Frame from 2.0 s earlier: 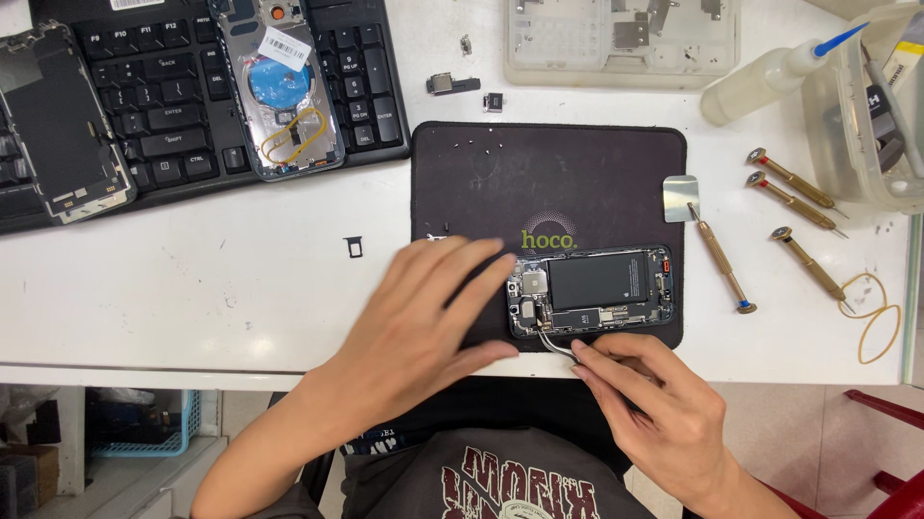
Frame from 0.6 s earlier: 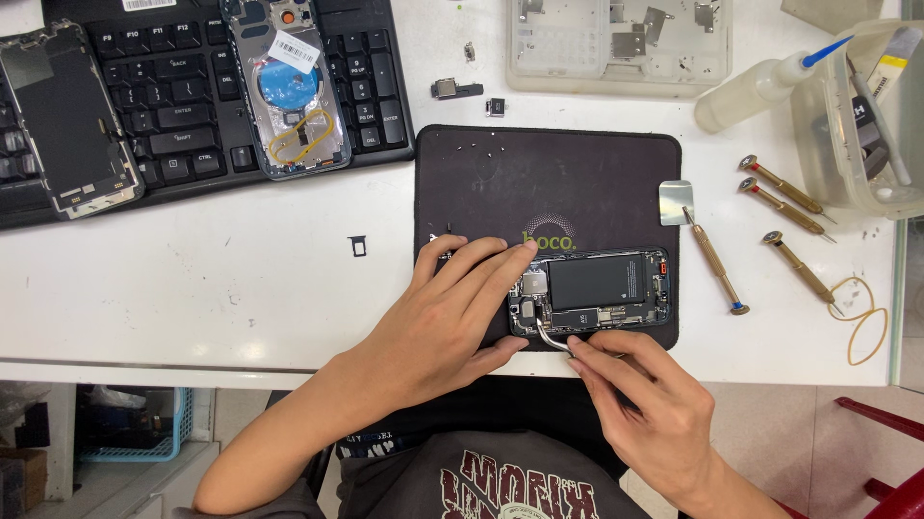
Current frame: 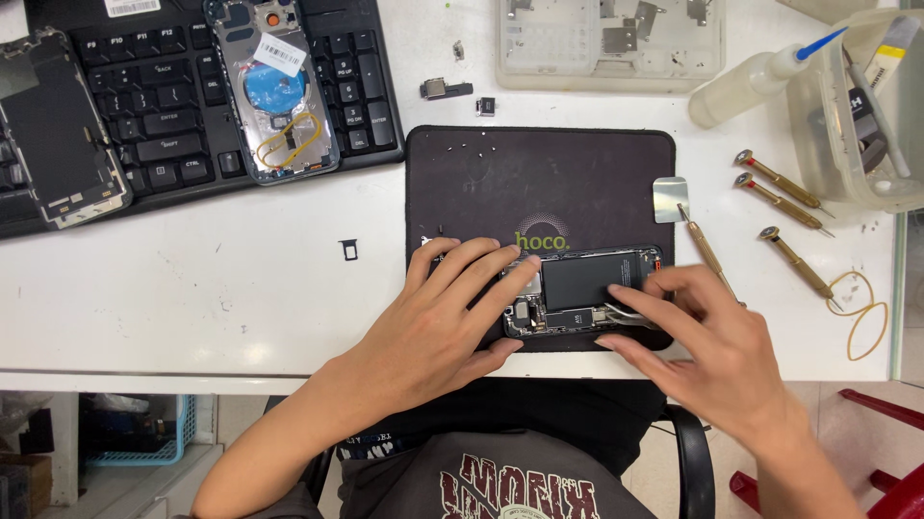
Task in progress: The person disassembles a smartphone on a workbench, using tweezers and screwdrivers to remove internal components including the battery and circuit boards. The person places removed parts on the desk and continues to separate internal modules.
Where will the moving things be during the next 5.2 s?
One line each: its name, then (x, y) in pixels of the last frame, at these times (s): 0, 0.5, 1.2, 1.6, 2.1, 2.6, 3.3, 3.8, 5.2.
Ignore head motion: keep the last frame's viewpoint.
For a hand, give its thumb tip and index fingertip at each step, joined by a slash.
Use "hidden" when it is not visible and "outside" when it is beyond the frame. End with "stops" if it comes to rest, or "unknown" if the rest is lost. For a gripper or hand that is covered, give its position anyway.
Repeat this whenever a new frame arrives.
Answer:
curved metal tweezers: (635, 320) (630, 319) (628, 316) (629, 312) (631, 315) (632, 316) (643, 311) (633, 316) (616, 336)
left hand: (513, 349)/(531, 265) (507, 344)/(534, 317) (528, 337)/(531, 319) (529, 338)/(528, 324) (519, 335)/(528, 323) (519, 336)/(528, 322) (517, 337)/(532, 323) (514, 331)/(532, 320) (506, 342)/(561, 283)
right hand: (608, 338)/(619, 285) (611, 335)/(615, 304) (608, 329)/(615, 299) (613, 325)/(619, 295) (613, 328)/(621, 300) (616, 329)/(623, 300) (621, 325)/(620, 293) (613, 332)/(614, 296) (609, 325)/(606, 310)

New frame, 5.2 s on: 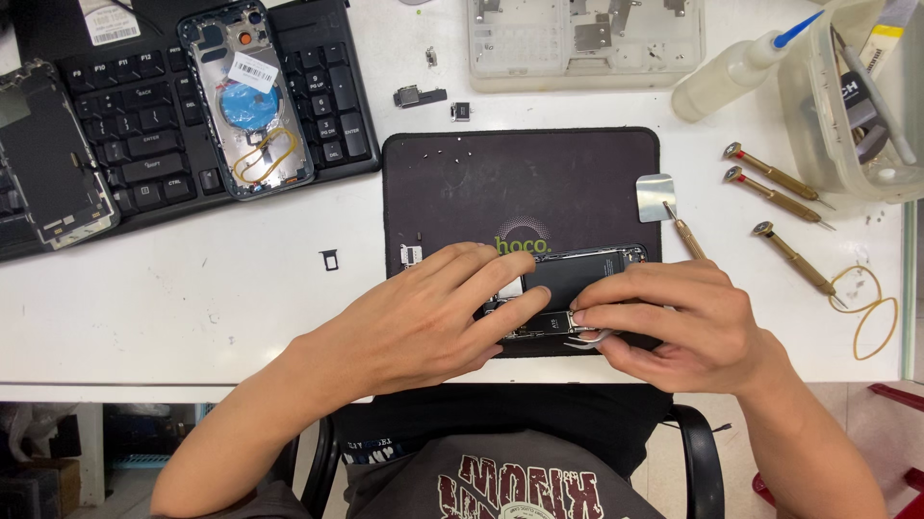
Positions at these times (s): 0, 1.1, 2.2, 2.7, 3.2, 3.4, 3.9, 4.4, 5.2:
curved metal tweezers: (595, 340) (566, 341) (626, 349) (615, 370) (547, 338) (544, 336) (540, 333) stops
phone logic board: (553, 323) (529, 324) (566, 324) stops
left hand: (488, 347)/(537, 288) (487, 343)/(533, 275) (486, 339)/(505, 321) (490, 340)/(510, 317) (487, 345)/(506, 320) (485, 347)/(506, 322) (483, 346)/(502, 324) stops
right hand: (590, 328)/(583, 314) (572, 337)/(552, 310) (615, 342)/(618, 317) (595, 359)/(613, 321) (551, 362)/(556, 340) (548, 361)/(550, 338) (546, 356)/(548, 336) (540, 363)/(541, 337) (537, 363)/(544, 340)

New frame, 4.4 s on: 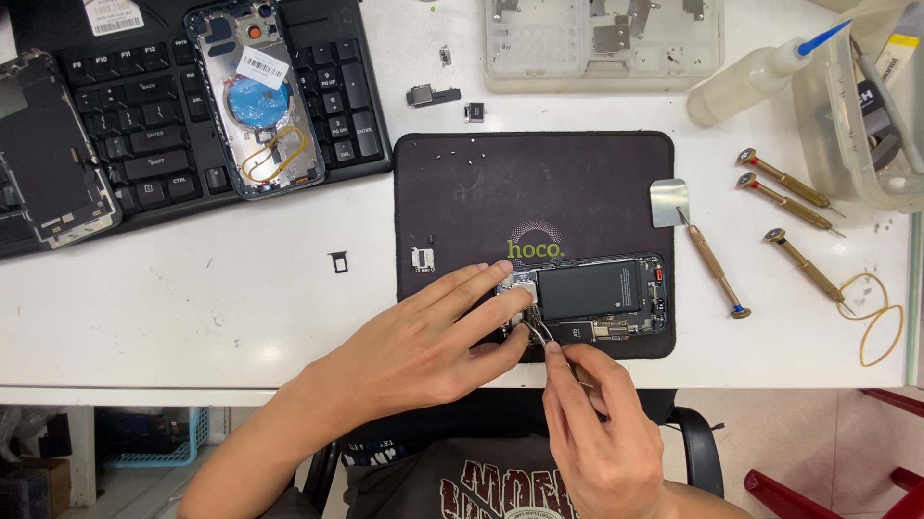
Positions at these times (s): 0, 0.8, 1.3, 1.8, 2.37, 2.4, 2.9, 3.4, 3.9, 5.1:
curved metal tweezers: (550, 342) (544, 350) (552, 349) (673, 352) (678, 326) (673, 328) (675, 332) (551, 379) (614, 331) (557, 369)
phone logic board: (576, 332) (576, 332) (576, 332) (576, 332) (580, 325) (579, 327) (580, 352) (483, 353) (54, 111) (113, 95)
left hand: (495, 349)/(512, 330) (496, 352)/(510, 333) (494, 352)/(511, 329) (494, 350)/(527, 327) (500, 350)/(527, 328) (501, 350)/(528, 328) (546, 406)/(534, 301) (470, 371)/(451, 323) (64, 157)/(23, 125) (527, 362)/(520, 260)
right hand: (551, 369)/(554, 343) (549, 369)/(557, 346) (549, 363)/(556, 338) (615, 354)/(650, 292) (606, 349)/(599, 309) (604, 352)/(596, 310) (614, 361)/(607, 334) (524, 356)/(517, 313) (603, 276)/(604, 237) (563, 357)/(541, 324)

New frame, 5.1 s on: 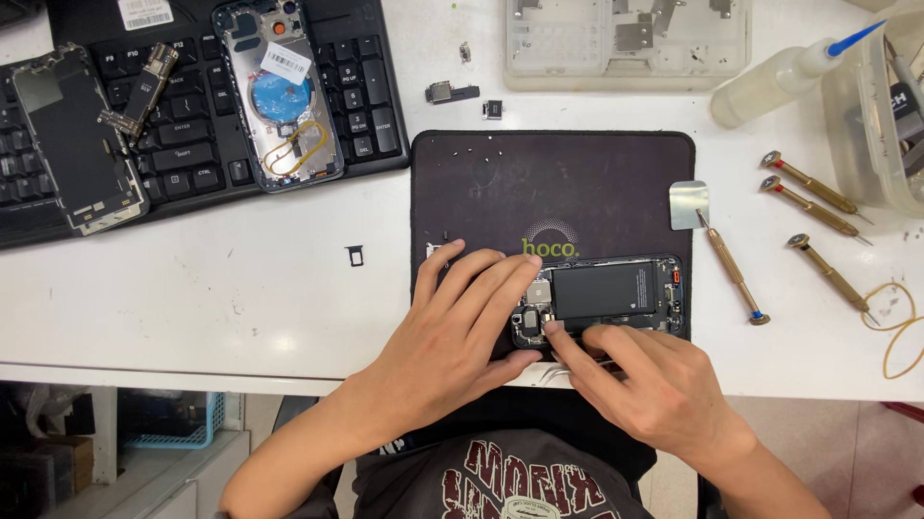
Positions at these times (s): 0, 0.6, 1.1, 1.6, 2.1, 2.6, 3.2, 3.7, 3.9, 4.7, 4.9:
curved metal tweezers: (563, 372) (568, 376) (759, 327) (775, 277) (805, 279) (813, 288) stops
brass screwdriver with blue band: (729, 265) (729, 265) (729, 265) (729, 265) (729, 265) (729, 265) (845, 311) (660, 399) (658, 405) (566, 292) (549, 286)
open phone chassis with black battery: (598, 303) (596, 302) (598, 299) (593, 300) (598, 305) (612, 304) (614, 300) (608, 299) (608, 299) (608, 299) (601, 283)
left hand: (537, 363)/(531, 260) (533, 362)/(530, 263) (532, 360)/(532, 259) (526, 356)/(539, 256) (525, 361)/(545, 242) (540, 355)/(557, 238) (535, 349)/(548, 239) (588, 399)/(591, 347) (593, 405)/(574, 383) (527, 349)/(515, 310) (523, 355)/(529, 311)
right hand: (573, 359)/(552, 324) (565, 372)/(553, 327) (735, 328)/(748, 294) (780, 285)/(790, 265) (835, 277)/(858, 244) (784, 300)/(803, 275) (863, 319)/(900, 315) (724, 421)/(709, 399) (730, 428)/(707, 397) (562, 315)/(574, 273) (557, 312)/(562, 267)

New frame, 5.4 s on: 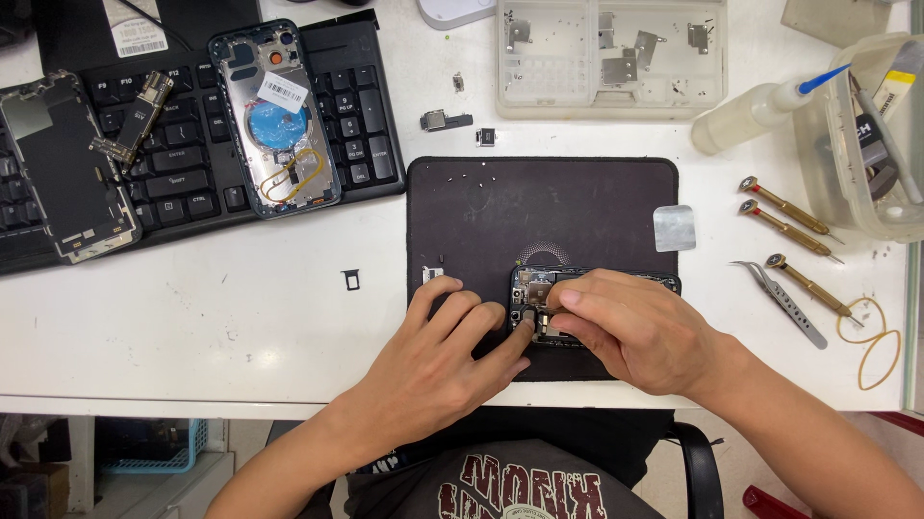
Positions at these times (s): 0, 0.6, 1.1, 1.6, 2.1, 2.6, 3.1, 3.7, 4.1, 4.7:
brass screwdriver with blue band: (546, 308) (542, 313) hidden hidden hidden hidden hidden (641, 289) (652, 301) (754, 326)
open phone chassis with black battery: (595, 304) (570, 286) (550, 278) (542, 294) (538, 290) (537, 310) (538, 312) (586, 308) (595, 311) (595, 311)
left hand: (521, 372)/(528, 326) (519, 371)/(526, 328) (518, 368)/(519, 329) (507, 351)/(504, 317) (508, 356)/(502, 324) (507, 353)/(504, 323) (505, 355)/(501, 325) (556, 359)/(549, 316) (580, 350)/(571, 340) (715, 65)/(721, 60)
right hand: (558, 331)/(565, 290) (553, 343)/(556, 328) (586, 353)/(548, 336) (544, 354)/(532, 315) (583, 344)/(520, 315) (551, 345)/(528, 303) (541, 337)/(511, 271) (640, 303)/(648, 211) (662, 315)/(669, 232) (766, 329)/(829, 277)

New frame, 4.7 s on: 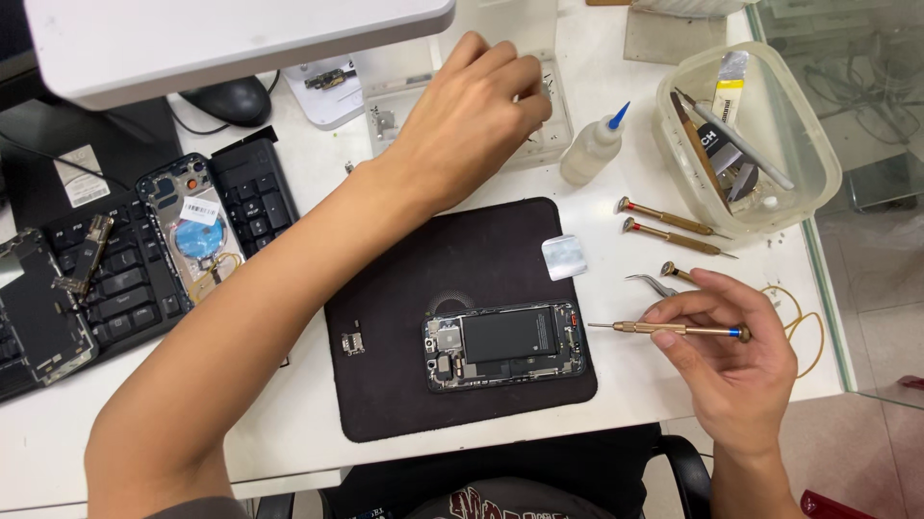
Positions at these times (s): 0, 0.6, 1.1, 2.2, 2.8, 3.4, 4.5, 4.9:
brass screwdriver with blue band: (667, 329) (668, 330) (664, 330) (509, 371) (506, 369) (507, 366) (492, 392) (603, 356)
left hand: (530, 118)/(534, 113) (540, 112)/(542, 115) (518, 141)/(525, 136) (434, 405)/(439, 352) (436, 399)/(428, 337) (434, 399)/(427, 337) (432, 401)/(425, 327) (431, 400)/(426, 351)
right hand: (660, 331)/(699, 272) (658, 334)/(694, 274) (657, 331)/(694, 274) (512, 377)/(505, 363) (513, 374)/(504, 359) (518, 372)/(508, 359) (505, 400)/(507, 385) (620, 359)/(633, 348)

